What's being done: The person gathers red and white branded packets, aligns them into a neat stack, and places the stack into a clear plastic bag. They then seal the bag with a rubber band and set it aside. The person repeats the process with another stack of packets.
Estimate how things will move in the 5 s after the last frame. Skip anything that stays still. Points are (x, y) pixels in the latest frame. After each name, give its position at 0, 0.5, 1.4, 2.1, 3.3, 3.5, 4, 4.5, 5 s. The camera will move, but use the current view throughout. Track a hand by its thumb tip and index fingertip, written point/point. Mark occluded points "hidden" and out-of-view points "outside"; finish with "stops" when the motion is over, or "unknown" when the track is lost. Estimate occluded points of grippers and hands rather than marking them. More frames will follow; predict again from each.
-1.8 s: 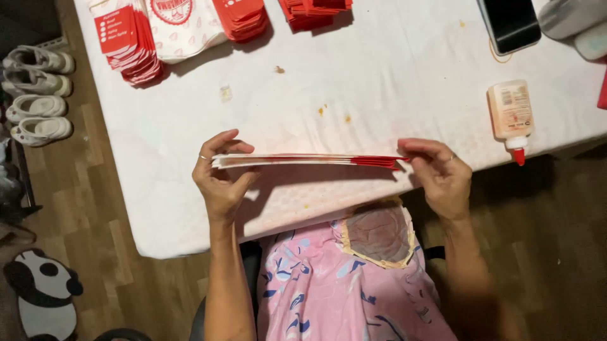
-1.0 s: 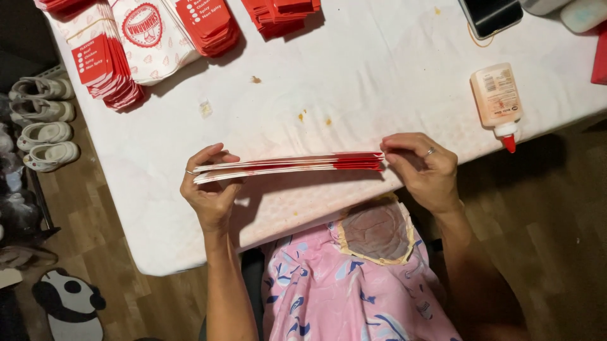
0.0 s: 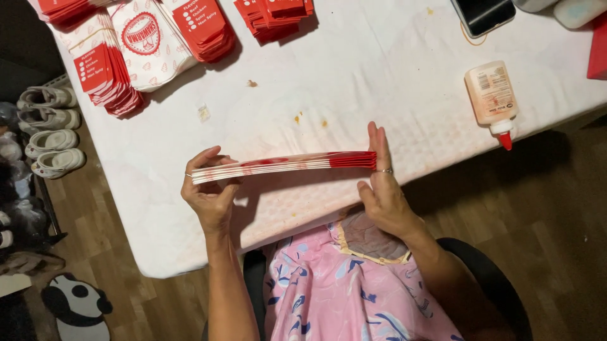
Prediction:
thin stack of red and white packets: (285, 165) (286, 178) outside outside (302, 168) (328, 27) outside outside hidden
thick stack of red and white packets: (274, 17) (274, 17) (274, 17) (274, 17) (274, 17) (274, 17) (274, 17) outside outside
left hand: (248, 174)/(218, 152) (232, 190)/(201, 167) outside outside (257, 186)/(233, 169) (197, 112)/(178, 101) outside outside outside
right hand: (362, 183)/(380, 126) (374, 167)/(383, 157) (356, 319)/(322, 334) outside/(276, 335) (369, 149)/(371, 138) (421, 23)/(431, 4) (275, 5)/outside outside outside

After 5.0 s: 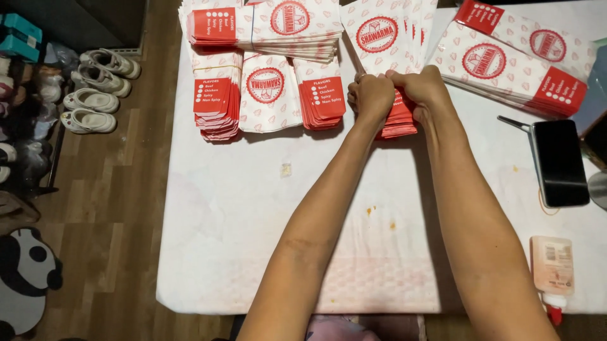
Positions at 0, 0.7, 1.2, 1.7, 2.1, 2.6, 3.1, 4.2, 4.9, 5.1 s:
thick stack of red and white packets: (389, 64) (470, 219) (403, 248) (411, 264) (404, 237) (413, 263) (412, 234) (396, 250) (414, 275) (411, 283)
left hand: (384, 75)/(358, 80) (419, 216)/(454, 172) (375, 269)/(358, 233) outside/(363, 228) (390, 316)/(364, 228) (414, 328)/(371, 227) (396, 284)/(370, 209) (367, 228)/(369, 222) (414, 315)/(381, 242) (414, 332)/(363, 231)
right hand: (376, 71)/(401, 74) (505, 210)/(497, 191) (423, 300)/(473, 229) (401, 273)/(418, 219) (405, 262)/(407, 229) (386, 315)/(377, 272) (372, 273)/(371, 231) (387, 251)/(395, 241) (371, 261)/(385, 244) (381, 269)/(395, 245)

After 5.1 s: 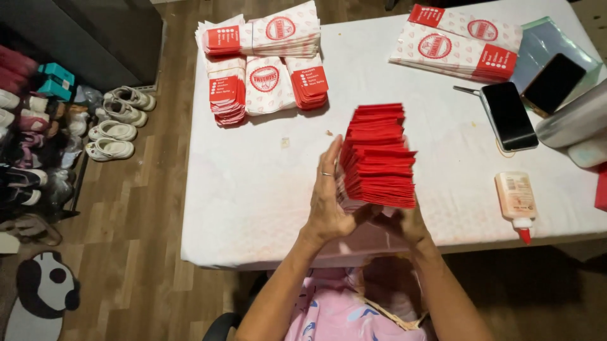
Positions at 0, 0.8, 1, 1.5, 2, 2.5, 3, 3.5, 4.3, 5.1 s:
thick stack of red and white packets: (376, 169) (375, 162) (372, 157) (369, 159) (368, 169) (370, 167) (373, 172) (373, 169) (371, 161) (369, 157)
left hand: (382, 206)/(337, 137) (383, 213)/(333, 134) (383, 208)/(347, 137) (381, 211)/(346, 134) (377, 218)/(333, 147) (377, 220)/(332, 146) (377, 224)/(337, 150) (376, 222)/(336, 146) (372, 214)/(331, 139) (374, 211)/(330, 134)
right hand: (358, 177)/(369, 163) (399, 185)/(405, 160) (401, 189)/(407, 160) (417, 203)/(421, 159) (405, 220)/(408, 132) (424, 263)/(412, 139) (395, 151)/(404, 149) (392, 162)/(394, 150) (404, 151)/(406, 149) (436, 149)/(433, 152)

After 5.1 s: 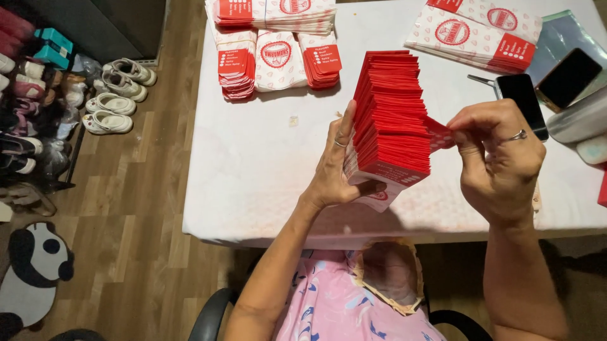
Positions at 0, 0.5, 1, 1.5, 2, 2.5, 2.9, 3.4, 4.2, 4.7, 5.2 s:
thick stack of red and white packets: (387, 131) (387, 128) (384, 132) (386, 134) (383, 130) (385, 131) (385, 130) (385, 131) (386, 132) (391, 146) (384, 153)
left hand: (387, 187)/(349, 105) (384, 189)/(348, 107) (386, 196)/(347, 107) (385, 196)/(347, 114) (383, 194)/(345, 113) (384, 194)/(344, 113) (383, 192)/(344, 113) (385, 194)/(347, 113) (382, 195)/(337, 112) (381, 188)/(352, 119) (381, 200)/(346, 126)
right hand: (459, 124)/(457, 125) (460, 137)/(462, 82) (392, 216)/(396, 151) (423, 125)/(437, 120) (456, 123)/(459, 135) (431, 139)/(428, 139) (471, 127)/(469, 127) (451, 141)/(452, 140) (388, 215)/(389, 148) (376, 194)/(394, 147) (402, 205)/(415, 122)

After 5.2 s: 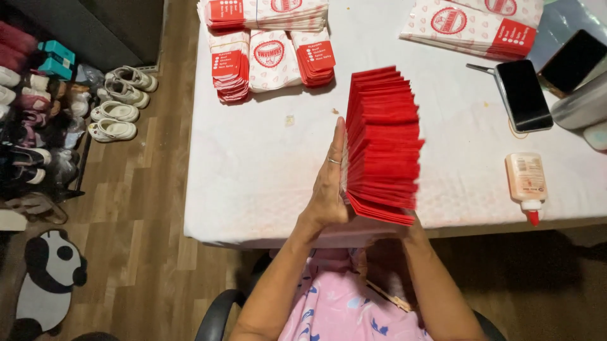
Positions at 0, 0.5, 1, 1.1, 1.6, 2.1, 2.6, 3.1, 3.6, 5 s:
thick stack of red and white packets: (379, 150) (377, 134) (377, 135) (378, 134) (376, 135) (377, 137) (378, 141) (378, 134) (373, 145) (378, 141)
left hand: (378, 198)/(338, 124) (381, 194)/(332, 119) (381, 198)/(335, 120) (381, 197)/(335, 122) (379, 198)/(332, 120) (381, 200)/(334, 123) (378, 200)/(336, 126) (378, 199)/(334, 122) (370, 181)/(331, 117) (380, 191)/(336, 121)
right hand: (399, 202)/(411, 117) (463, 219)/(470, 74) (413, 106)/(402, 82) (393, 98)/(397, 89) (387, 123)/(372, 107) (404, 69)/(393, 53) (405, 57)/(407, 60) (418, 49)/(397, 44) (411, 183)/(407, 119) (371, 203)/(374, 188)

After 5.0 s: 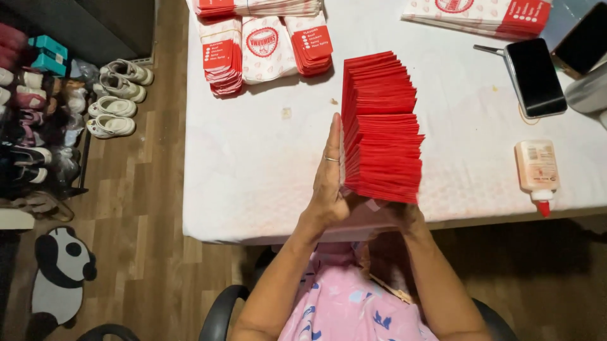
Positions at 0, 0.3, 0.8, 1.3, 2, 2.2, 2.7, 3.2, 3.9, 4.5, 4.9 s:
thick stack of red and white packets: (379, 133) (383, 129) (395, 140) (362, 143) (395, 156) (393, 160) (396, 158) (387, 163) (390, 163) (386, 166) (386, 169)
left hand: (382, 188)/(333, 116) (378, 182)/(334, 120) (376, 177)/(333, 104) (364, 165)/(324, 98) (346, 183)/(354, 137) (345, 184)/(353, 140) (342, 182)/(352, 134) (334, 184)/(311, 131) (302, 163)/(301, 161) (311, 186)/(302, 188) (316, 189)/(314, 181)
right hand: (374, 196)/(377, 180) (363, 183)/(374, 158) (388, 167)/(405, 151) (384, 168)/(391, 171) (370, 170)/(373, 160) (388, 193)/(390, 117) (405, 168)/(414, 148) (407, 171)/(412, 154) (413, 163)/(393, 149) (410, 162)/(394, 152) (409, 158)/(396, 155)

